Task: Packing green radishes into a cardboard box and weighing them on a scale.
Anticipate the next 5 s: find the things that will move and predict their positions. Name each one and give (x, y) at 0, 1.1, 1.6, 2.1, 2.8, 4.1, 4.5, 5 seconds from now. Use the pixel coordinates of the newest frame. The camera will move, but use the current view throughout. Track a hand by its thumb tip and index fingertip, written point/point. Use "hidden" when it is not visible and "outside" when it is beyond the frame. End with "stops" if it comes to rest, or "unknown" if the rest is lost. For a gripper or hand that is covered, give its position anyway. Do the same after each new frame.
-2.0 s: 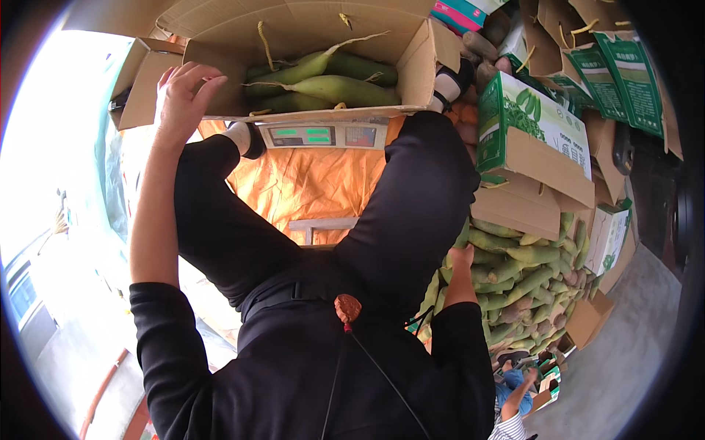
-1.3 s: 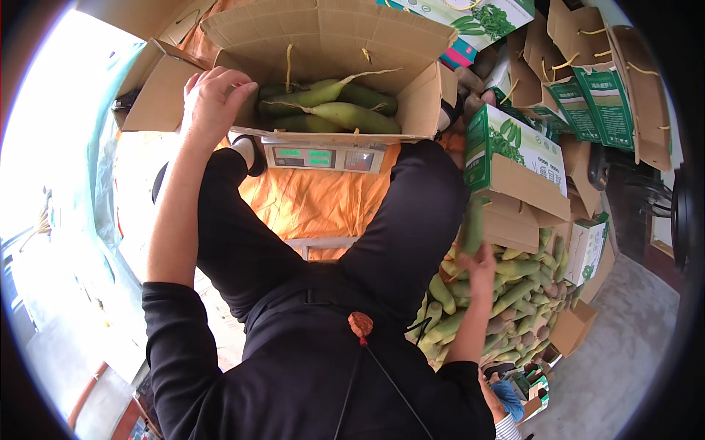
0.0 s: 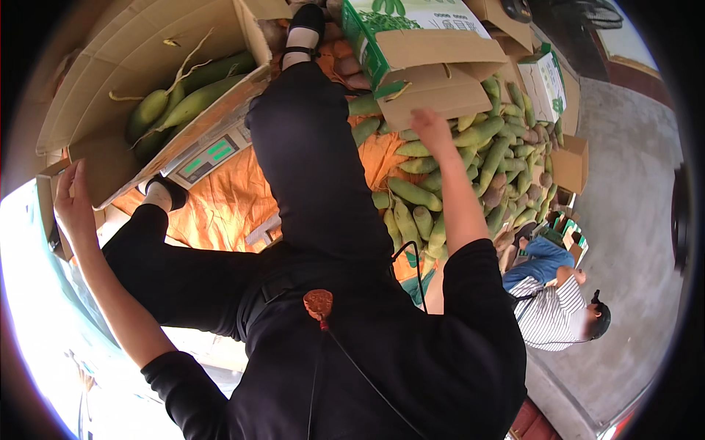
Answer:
thick green radish: hidden (459, 214) (437, 151) (378, 26) (179, 67) (165, 127) stops
left hand: (80, 166)/(79, 161) (92, 154)/(89, 152) (93, 156)/(88, 153) (92, 160)/(84, 155) (93, 156)/(85, 153) (84, 158)/(67, 157) (85, 161)/(61, 164) (98, 160)/(90, 168)
right hand: (410, 120)/(413, 112) (446, 221)/(464, 221) (426, 172)/(444, 151) (357, 71)/(373, 11) (181, 86)/(153, 51) (273, 8)/outside (267, 22)/outside (269, 26)/(293, 7)

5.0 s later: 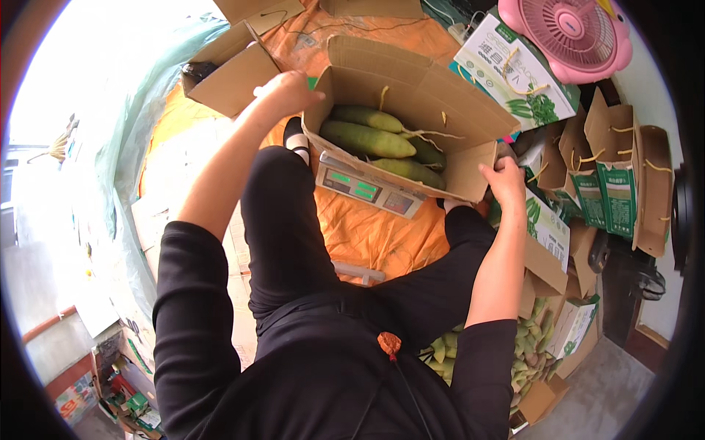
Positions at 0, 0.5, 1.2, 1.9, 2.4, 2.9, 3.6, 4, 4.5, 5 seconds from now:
cardboard box with yellow rope handles: (399, 126) (405, 120) (297, 89) (193, 296) (217, 319) (234, 320) stops
cardboard box with yellow rope handles: (544, 242) (544, 242) (544, 242) (544, 242) (544, 242) (544, 242) (523, 251) (524, 250) (542, 290) (626, 182)
left hand: (320, 96)/(301, 88) (322, 98)/(309, 100) (204, 109)/(203, 113) (155, 312)/(154, 319) (162, 312)/(162, 313) (132, 220)/(129, 215) (250, 141)/(257, 129) (274, 135)/(282, 124) (293, 139)/(301, 129) (304, 153)/(317, 144)
right hand: (482, 167)/(498, 168) (482, 158)/(489, 163) (399, 70)/(418, 79) (237, 274)/(243, 270) (188, 235)/(193, 231) (515, 168)/(512, 157) (526, 262)/(516, 261) (527, 251)/(523, 249) (545, 303)/(545, 298) (574, 251)/(582, 244)

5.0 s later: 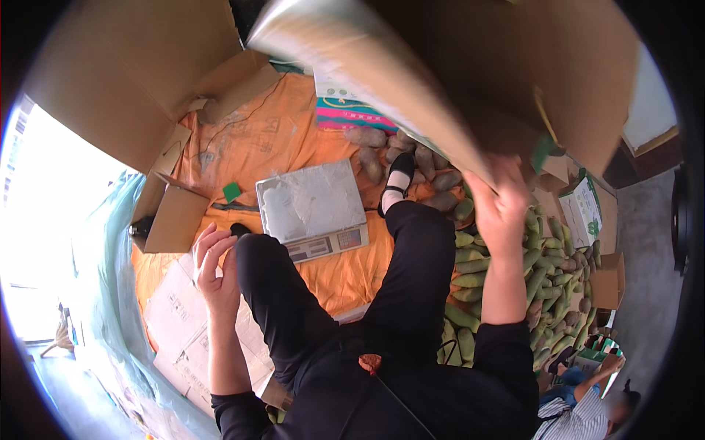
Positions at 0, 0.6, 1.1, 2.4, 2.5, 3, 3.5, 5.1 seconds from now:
cardboard box with yellow rope handles: (463, 77) (292, 178) (293, 179) (298, 181) (301, 179) (297, 179) (283, 184) (300, 185)
small green radish: hidden hidden hidden hidden hidden hidden (430, 264) (473, 160)
left hand: (231, 252)/(233, 242) (265, 251)/(267, 239) (287, 235)/(284, 213) (284, 222)/(283, 217) (283, 222)/(282, 215) (282, 221)/(280, 213) (273, 228)/(276, 217) (283, 225)/(287, 221)
right hand: (470, 171)/(472, 160) (326, 209)/(326, 206) (344, 183)/(344, 172) (380, 156)/(386, 145) (395, 151)/(395, 139) (444, 257)/(449, 254) (425, 277)/(427, 278) (472, 174)/(483, 152)

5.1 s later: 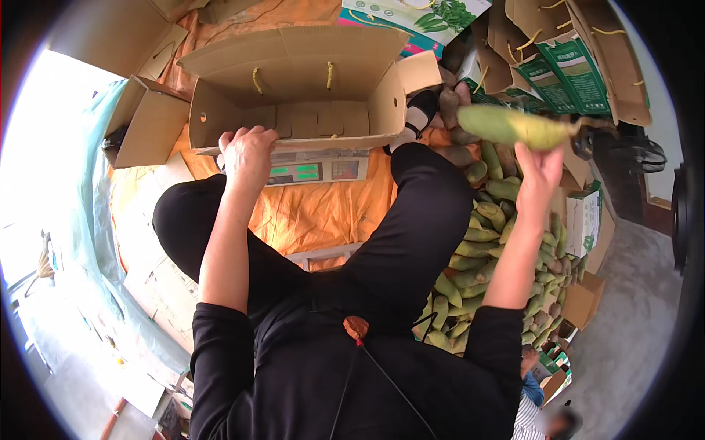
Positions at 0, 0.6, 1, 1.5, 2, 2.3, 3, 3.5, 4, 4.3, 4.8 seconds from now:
small green radish: (512, 126) (381, 132) (318, 142) stops
long green radish: (483, 201) (483, 201) (483, 201) (448, 200) (460, 201) (465, 196) (412, 64) (351, 95) (325, 110) stops
right hand: (515, 146)/(534, 126) (320, 123)/(319, 114) (484, 101)/(483, 97) (470, 201)/(466, 209) (470, 196)/(470, 203) (467, 191)/(471, 199) (418, 64)/(440, 24) (298, 118)/(295, 111) (388, 67)/(375, 49) (496, 143)/(496, 144) (474, 171)/(477, 185)

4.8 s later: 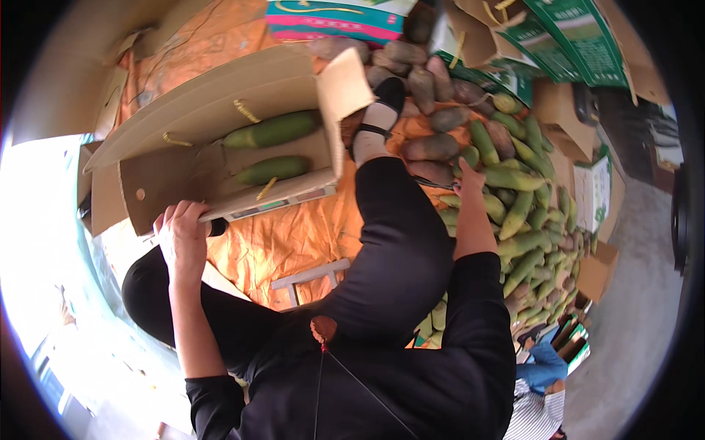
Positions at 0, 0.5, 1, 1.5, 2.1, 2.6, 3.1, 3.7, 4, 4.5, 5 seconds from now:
green radish with yellow tip: (467, 159) (475, 169) (452, 112) (295, 139) (217, 165) stops
slender green radish: hidden hidden hidden hidden hidden (455, 200) (464, 201) (477, 202) (467, 144) (202, 171) hidden
left hand: (198, 222)/(204, 210) (205, 215)/(209, 210) (207, 212)/(211, 209) (205, 216)/(210, 212) (202, 214)/(205, 207) (201, 218)/(206, 211) (198, 220)/(203, 210) (203, 224)/(205, 218) (204, 217)/(210, 209) (219, 218)/(211, 203) (208, 216)/(200, 198)
right hand: (461, 158)/(468, 171) (486, 181)/(474, 180) (552, 174)/(510, 115) (219, 164)/(228, 151) (435, 86)/(431, 65) (461, 216)/(466, 202) (463, 232)/(462, 209) (459, 215)/(465, 206) (479, 199)/(490, 154) (206, 176)/(221, 137) (457, 214)/(463, 199)

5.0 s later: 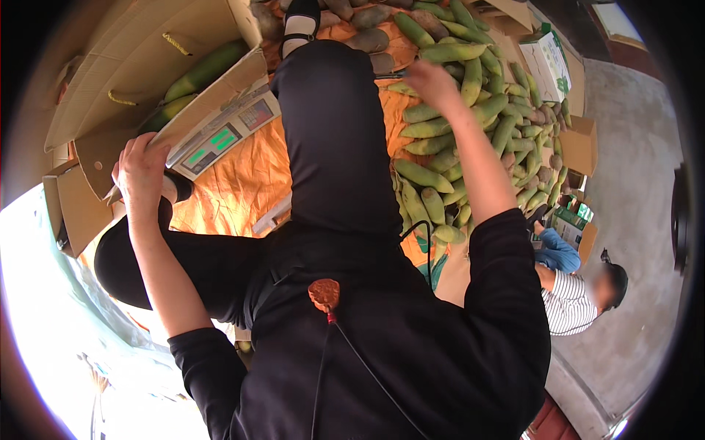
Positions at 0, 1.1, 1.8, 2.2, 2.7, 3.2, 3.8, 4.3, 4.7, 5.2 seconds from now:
green radish with trimmed top: hidden hidden (418, 91) outside (178, 30) (167, 115) (186, 107) (188, 49) (220, 68) (220, 68)
left hand: (164, 150)/(153, 136) (141, 179)/(126, 158) (141, 185)/(127, 159) (150, 184)/(133, 159) (147, 167)/(119, 141) (155, 137)/(111, 118) (161, 131)/(124, 107) (151, 150)/(115, 130) (164, 164)/(135, 142) (153, 171)/(130, 148)
right hand: (406, 81)/(408, 68) (432, 206)/(436, 194) (422, 104)/(452, 75) outside (133, 66)/(80, 38) (128, 169)/(79, 151) (131, 157)/(95, 139) (145, 57)/(155, 25) (176, 40)/(186, 19) (418, 88)/(423, 80)

